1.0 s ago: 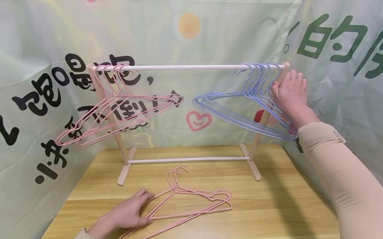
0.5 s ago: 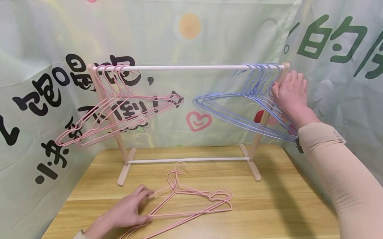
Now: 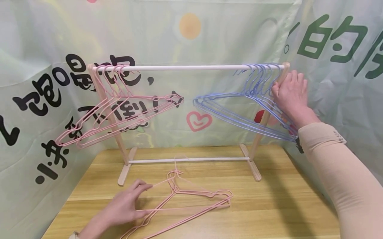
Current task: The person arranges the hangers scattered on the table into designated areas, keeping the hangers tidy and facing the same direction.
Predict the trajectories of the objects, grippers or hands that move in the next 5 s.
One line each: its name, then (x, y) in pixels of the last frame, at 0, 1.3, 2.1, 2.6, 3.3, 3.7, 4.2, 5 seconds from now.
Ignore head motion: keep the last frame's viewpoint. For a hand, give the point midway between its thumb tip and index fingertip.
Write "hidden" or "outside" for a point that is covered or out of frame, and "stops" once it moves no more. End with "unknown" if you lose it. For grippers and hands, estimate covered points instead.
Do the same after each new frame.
pink wire hanger: (178, 191) (146, 125) (137, 103) (134, 107) (134, 111) stops
left hand: (154, 201) (120, 143) (113, 121) (114, 122) (116, 125) (117, 126) (117, 126) (133, 154)

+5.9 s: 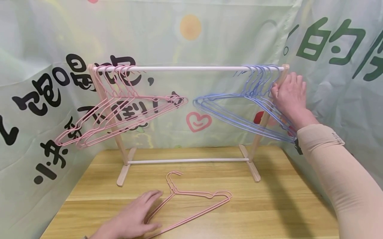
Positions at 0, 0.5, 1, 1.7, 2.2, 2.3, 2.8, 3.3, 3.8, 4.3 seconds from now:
pink wire hanger: (178, 206) (178, 206) (178, 208) (178, 207) (178, 204) (179, 202) (173, 185) (165, 160) (151, 131) (141, 109)
left hand: (165, 209) (165, 221) (163, 221) (161, 216) (159, 212) (159, 211) (155, 198) (144, 175) (133, 147) (124, 124)

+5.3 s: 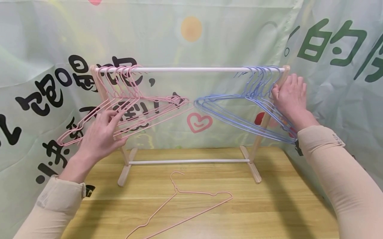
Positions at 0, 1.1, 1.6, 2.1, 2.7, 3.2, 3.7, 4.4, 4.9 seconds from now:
left hand: (126, 125) (126, 126) (129, 140) (152, 168) (169, 196) (168, 212) (168, 216) (163, 217) (163, 217)

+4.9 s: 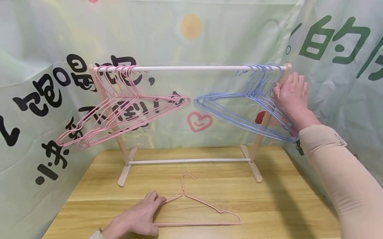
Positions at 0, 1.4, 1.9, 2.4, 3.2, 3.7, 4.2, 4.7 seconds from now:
pink wire hanger: (184, 209) (183, 193) (180, 173) (167, 138) (147, 104) (145, 111) (143, 114) (141, 114)
left hand: (164, 217) (162, 200) (157, 183) (143, 152) (127, 119) (128, 121) (129, 125) (125, 124)

